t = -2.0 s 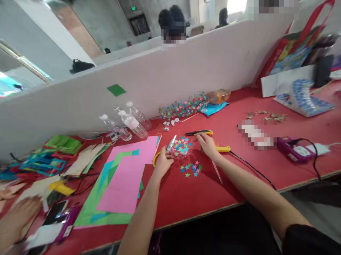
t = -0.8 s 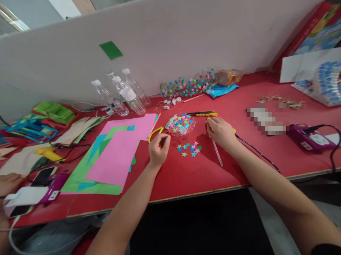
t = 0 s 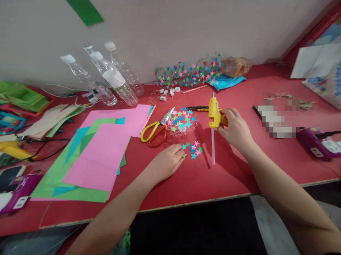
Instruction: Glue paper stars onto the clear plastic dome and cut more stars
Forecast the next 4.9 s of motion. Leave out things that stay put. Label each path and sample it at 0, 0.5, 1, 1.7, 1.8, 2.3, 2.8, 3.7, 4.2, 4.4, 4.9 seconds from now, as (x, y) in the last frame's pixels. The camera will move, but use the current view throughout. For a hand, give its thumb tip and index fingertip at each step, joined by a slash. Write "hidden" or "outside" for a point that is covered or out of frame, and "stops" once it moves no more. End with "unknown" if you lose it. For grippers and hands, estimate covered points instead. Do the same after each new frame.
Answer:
yellow hot glue gun: (215, 114) (214, 127) (202, 144) (197, 156) (198, 156) (202, 148) (210, 140) (204, 145) stops
light green paper star: (184, 156) (184, 150) hidden hidden hidden (179, 143) (182, 140) (176, 135) stops
left hand: (185, 157)/(183, 159) (183, 151)/(185, 154) (195, 145)/(196, 148) (195, 150)/(191, 153) (194, 151)/(191, 152) (195, 152)/(194, 155) (181, 143)/(181, 145) (175, 139)/(175, 143) stops
right hand: (221, 124)/(218, 114) (208, 133)/(211, 132) (198, 149)/(200, 147) (200, 151)/(196, 152) (199, 152)/(196, 153) (197, 154)/(200, 152) (199, 149)/(203, 148) (196, 151)/(206, 154) stops

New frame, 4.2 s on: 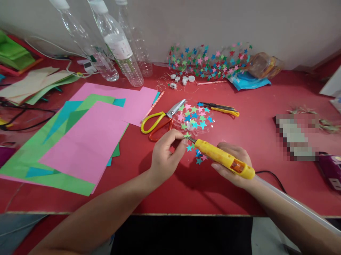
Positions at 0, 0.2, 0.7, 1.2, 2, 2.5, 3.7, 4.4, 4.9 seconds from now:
yellow hot glue gun: (224, 158) (224, 158) (224, 158) (247, 140) (229, 134) stops
light green paper star: (188, 135) (188, 136) (187, 135) (196, 146) (200, 152) (201, 150) (199, 140) (197, 139) (196, 137)
left hand: (184, 139)/(186, 145) (185, 139)/(186, 145) (185, 139)/(187, 144) (193, 148)/(195, 153) (199, 153)/(195, 159) (199, 152)/(197, 158) (193, 143)/(198, 136) (195, 142)/(199, 137) (193, 139)/(196, 139)
right hand: (209, 163)/(222, 167) (210, 163)/(222, 167) (209, 162)/(222, 167) (227, 143)/(237, 138) (213, 150)/(207, 148) (208, 150)/(208, 153) (206, 138)/(205, 142) (203, 139)/(203, 145) (202, 138)/(202, 139)

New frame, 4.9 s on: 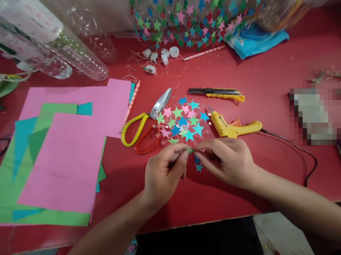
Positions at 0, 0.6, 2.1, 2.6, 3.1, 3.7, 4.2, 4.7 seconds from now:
clear plastic dome with stars: (182, 123) (182, 123) (182, 123) (182, 123) (191, 117) (189, 124) stops
light green paper star: (190, 150) (183, 146) (181, 134) (177, 130) (176, 130) (175, 134) (174, 139) (174, 139)
left hand: (186, 153)/(190, 150) (181, 147)/(182, 151) (178, 137)/(176, 146) (174, 134)/(177, 127) (173, 137)/(174, 122) (154, 123)/(153, 110) (170, 144)/(167, 134) (169, 145)/(170, 133)
right hand: (198, 153)/(198, 152) (204, 155)/(203, 158) (218, 143)/(212, 142) (218, 143)/(212, 143) (218, 144)/(212, 144) (218, 150)/(208, 145) (217, 140)/(211, 128) (216, 136)/(210, 123)

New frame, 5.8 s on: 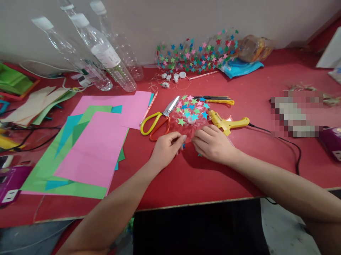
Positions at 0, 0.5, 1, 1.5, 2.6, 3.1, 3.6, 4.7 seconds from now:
yellow hot glue gun: (224, 124) (224, 124) (224, 124) (218, 123) (210, 145) (211, 146) (210, 145) (229, 126)
turquoise paper star: hidden (193, 142) (194, 142) (183, 137) (177, 129) (177, 129) (177, 129) (173, 126)
left hand: (186, 136)/(183, 146) (195, 142)/(194, 146) (193, 145)/(191, 148) (182, 138)/(180, 143) (175, 133)/(177, 136) (175, 133)/(176, 136) (175, 134)/(176, 136) (169, 129)/(171, 133)
right hand: (194, 141)/(196, 143) (196, 145)/(192, 141) (206, 137)/(206, 141) (230, 125)/(226, 124) (200, 150)/(210, 154) (200, 150)/(211, 154) (200, 150)/(212, 154) (219, 130)/(223, 128)

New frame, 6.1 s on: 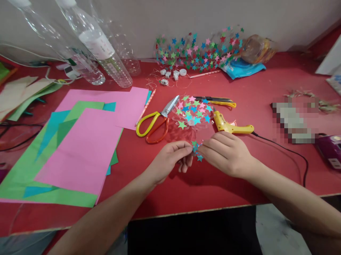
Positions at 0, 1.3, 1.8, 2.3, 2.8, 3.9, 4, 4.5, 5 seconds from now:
turquoise paper star: (195, 146) (191, 135) (192, 135) (191, 135) (192, 134) (191, 130) (191, 130) (194, 129) (191, 129)
left hand: (194, 148)/(191, 158) (184, 134)/(192, 125) (186, 137)/(190, 129) (187, 136)/(193, 131) (189, 136)/(194, 132) (190, 129)/(187, 134) (192, 129)/(189, 133) (193, 129)/(190, 131) (188, 130)/(190, 129)
right hand: (204, 151)/(200, 153) (196, 136)/(196, 137) (197, 137)/(197, 136) (197, 136)/(196, 138) (196, 136)/(196, 137) (215, 125)/(211, 124) (215, 125)/(211, 124) (215, 126)/(210, 124) (214, 127)/(208, 125)

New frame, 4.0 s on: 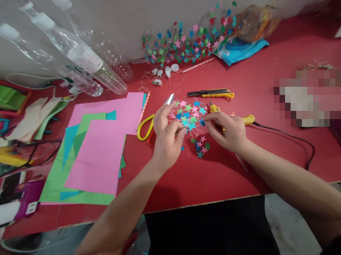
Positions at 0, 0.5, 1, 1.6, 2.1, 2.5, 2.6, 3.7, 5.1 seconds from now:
left hand: (185, 129)/(183, 134) (186, 129)/(184, 131) (181, 131)/(183, 129) (181, 131)/(180, 134) (181, 130)/(184, 128) (184, 133)/(190, 129) (185, 134)/(191, 127) (172, 126)/(166, 119) (189, 132)/(180, 122)
right hand: (208, 122)/(204, 122) (208, 123)/(204, 121) (208, 125)/(202, 123) (205, 128)/(200, 125) (196, 134)/(190, 128) (190, 133)/(188, 127) (190, 133)/(188, 127) (200, 134)/(190, 127) (208, 116)/(202, 107)

